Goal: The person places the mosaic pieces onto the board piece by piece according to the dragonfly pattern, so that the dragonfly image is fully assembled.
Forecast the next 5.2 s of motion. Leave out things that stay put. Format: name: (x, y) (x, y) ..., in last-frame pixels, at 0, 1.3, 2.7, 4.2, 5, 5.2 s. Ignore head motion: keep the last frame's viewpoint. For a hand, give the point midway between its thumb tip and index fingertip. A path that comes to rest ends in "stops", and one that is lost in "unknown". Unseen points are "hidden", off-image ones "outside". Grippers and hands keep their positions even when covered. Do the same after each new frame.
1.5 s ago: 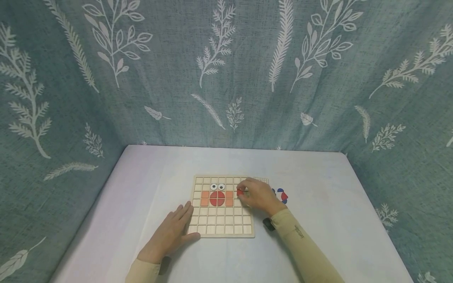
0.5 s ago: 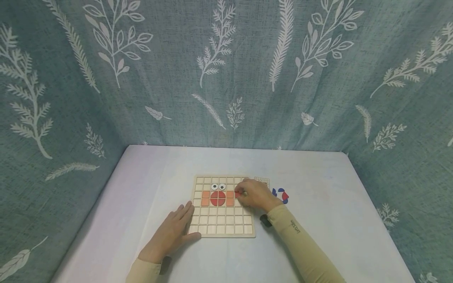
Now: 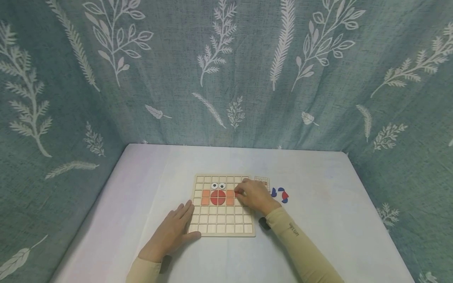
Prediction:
red quarter-circle tile: hidden (276, 209) (275, 207) (240, 200) stops
right hand: (229, 193) (267, 200) (268, 207) (232, 200) stops

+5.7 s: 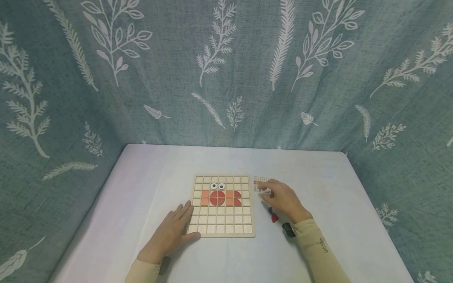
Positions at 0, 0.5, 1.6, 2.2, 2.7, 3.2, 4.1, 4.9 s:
red quarter-circle tile: (285, 195) (285, 195) (289, 198) (281, 196) (263, 197) (241, 197) (202, 190) (198, 193)
right hand: (253, 191) (274, 194) (282, 198) (275, 196) (257, 199) (236, 198) (197, 190) (190, 193)

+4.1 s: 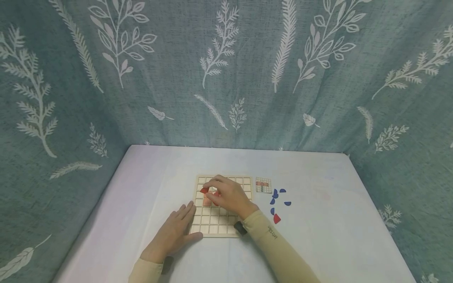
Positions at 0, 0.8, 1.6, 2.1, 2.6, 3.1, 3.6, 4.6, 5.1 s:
right hand: (200, 191) (193, 193) (194, 195) (193, 194) (195, 192) (217, 193) (254, 194) (271, 217) (269, 217)

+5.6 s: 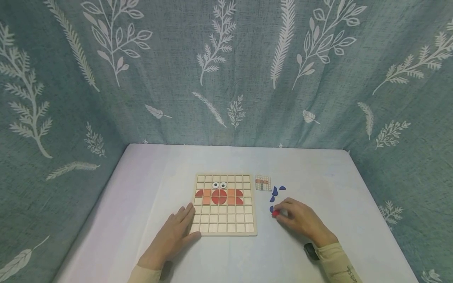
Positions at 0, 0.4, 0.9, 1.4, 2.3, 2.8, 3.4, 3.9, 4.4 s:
red quarter-circle tile: (276, 213) (271, 208) (258, 203) (240, 202) (209, 196) (201, 200) stops
right hand: (269, 213) (265, 210) (252, 204) (234, 203) (204, 196) (194, 198) stops

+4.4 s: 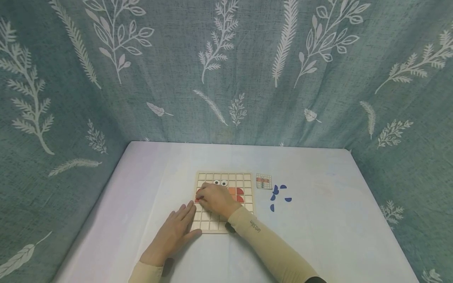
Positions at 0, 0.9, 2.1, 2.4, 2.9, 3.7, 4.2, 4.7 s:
blue semicircle tile: (283, 186) (283, 186) (283, 188) (284, 189) (285, 192) (280, 192) (261, 193) (243, 196)
right hand: (193, 199) (234, 189) (276, 188) (275, 190) (277, 192) (273, 194) (255, 194) (238, 198)

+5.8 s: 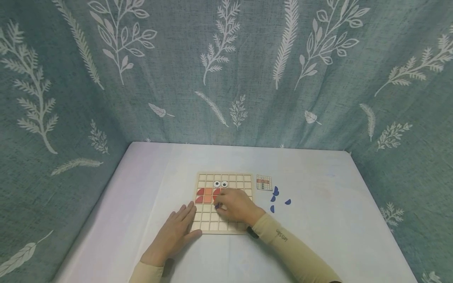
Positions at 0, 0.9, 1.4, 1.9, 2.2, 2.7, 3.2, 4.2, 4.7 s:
right hand: (211, 206) (210, 206) (211, 207) (213, 208) (216, 204) (246, 197) (280, 194) (279, 204) (278, 202)

